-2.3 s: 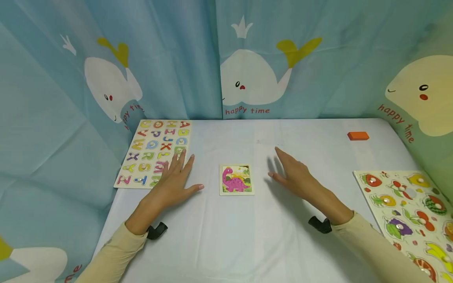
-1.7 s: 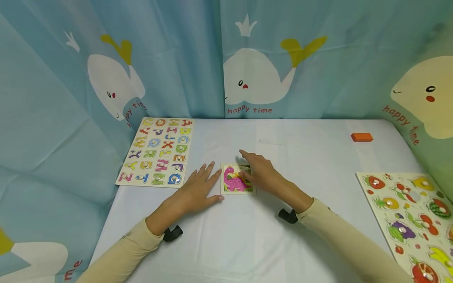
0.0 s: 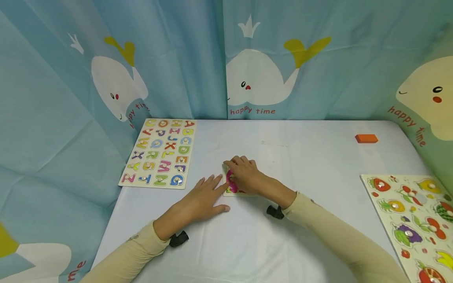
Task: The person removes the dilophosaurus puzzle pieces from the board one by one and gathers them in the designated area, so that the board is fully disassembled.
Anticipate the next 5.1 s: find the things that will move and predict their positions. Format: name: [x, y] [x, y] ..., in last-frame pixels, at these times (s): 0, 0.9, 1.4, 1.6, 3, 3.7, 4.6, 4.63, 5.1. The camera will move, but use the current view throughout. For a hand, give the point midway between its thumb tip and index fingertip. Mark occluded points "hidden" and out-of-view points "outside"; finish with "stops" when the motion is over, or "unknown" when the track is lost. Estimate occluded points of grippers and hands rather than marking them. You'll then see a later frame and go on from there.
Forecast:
jigsaw piece with pink dinosaur head: [230, 171] [231, 171] [232, 171] [232, 171] [286, 164] hidden [287, 164] stops
right hand: [236, 172] [236, 173] [241, 170] [241, 169] [294, 161] [264, 159] [247, 173] stops

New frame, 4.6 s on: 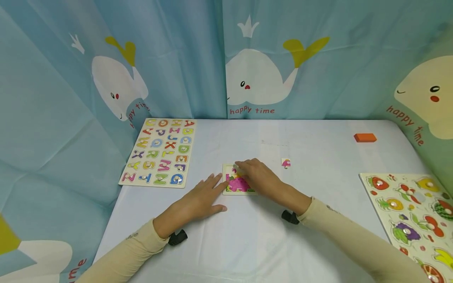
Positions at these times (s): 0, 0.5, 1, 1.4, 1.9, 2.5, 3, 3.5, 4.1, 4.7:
white jigsaw piece with pink tab: [238, 169] [238, 169] [238, 169] [238, 169] [238, 169] [250, 159] [298, 157] [308, 164] stops
right hand: [247, 171] [247, 171] [247, 172] [247, 171] [246, 170] [263, 159] [311, 155] [320, 162] [310, 152] [261, 167]

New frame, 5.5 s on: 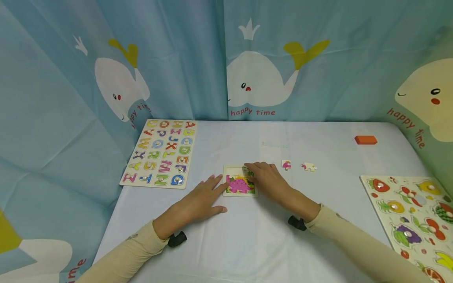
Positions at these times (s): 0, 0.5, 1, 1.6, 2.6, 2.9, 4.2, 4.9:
white corner jigsaw piece with green leaves: [248, 171] [248, 171] [249, 171] [249, 170] [288, 154] [315, 160] hidden [328, 169]
right hand: [256, 174] [254, 175] [255, 174] [255, 172] [298, 152] [326, 155] [327, 154] [251, 168]

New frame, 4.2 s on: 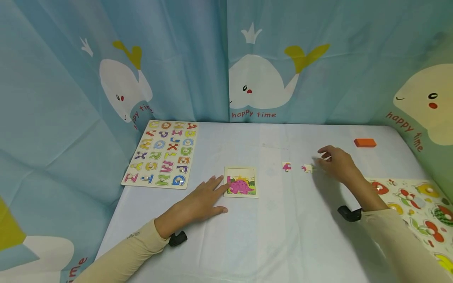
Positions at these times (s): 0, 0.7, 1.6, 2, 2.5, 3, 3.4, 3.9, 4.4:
pink and green edge jigsaw piece: [231, 181] [231, 181] [232, 180] [231, 180] [232, 180] [232, 181] [233, 179] [267, 163] [291, 179]
right hand: [327, 156] [252, 170] [241, 182] [241, 182] [241, 181] [245, 181] [245, 180] [280, 164] [305, 177]

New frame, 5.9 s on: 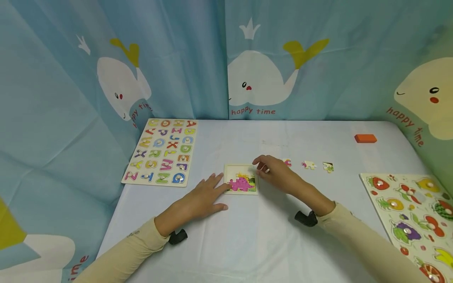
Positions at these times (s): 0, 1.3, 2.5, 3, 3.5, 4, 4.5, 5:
pink and yellow jigsaw piece: [241, 179] [241, 177] [246, 171] [300, 162] [311, 179] stops
right hand: [264, 169] [250, 178] [258, 167] [312, 159] [322, 174] [319, 177] [298, 170] [261, 176]

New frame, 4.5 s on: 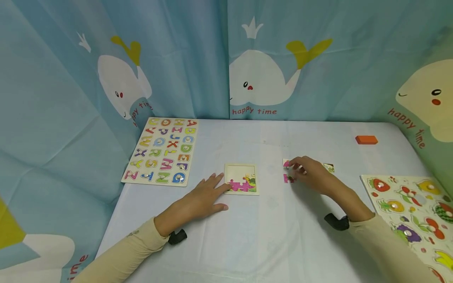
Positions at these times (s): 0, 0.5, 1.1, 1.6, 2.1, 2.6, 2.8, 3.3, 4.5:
green and yellow edge jigsaw piece: [251, 179] [251, 179] [251, 178] [250, 178] [246, 177] [275, 164] [297, 165] [332, 184] hidden
right hand: [299, 171] [261, 177] [258, 180] [258, 180] [256, 179] [288, 165] [312, 166] [347, 182] [302, 172]

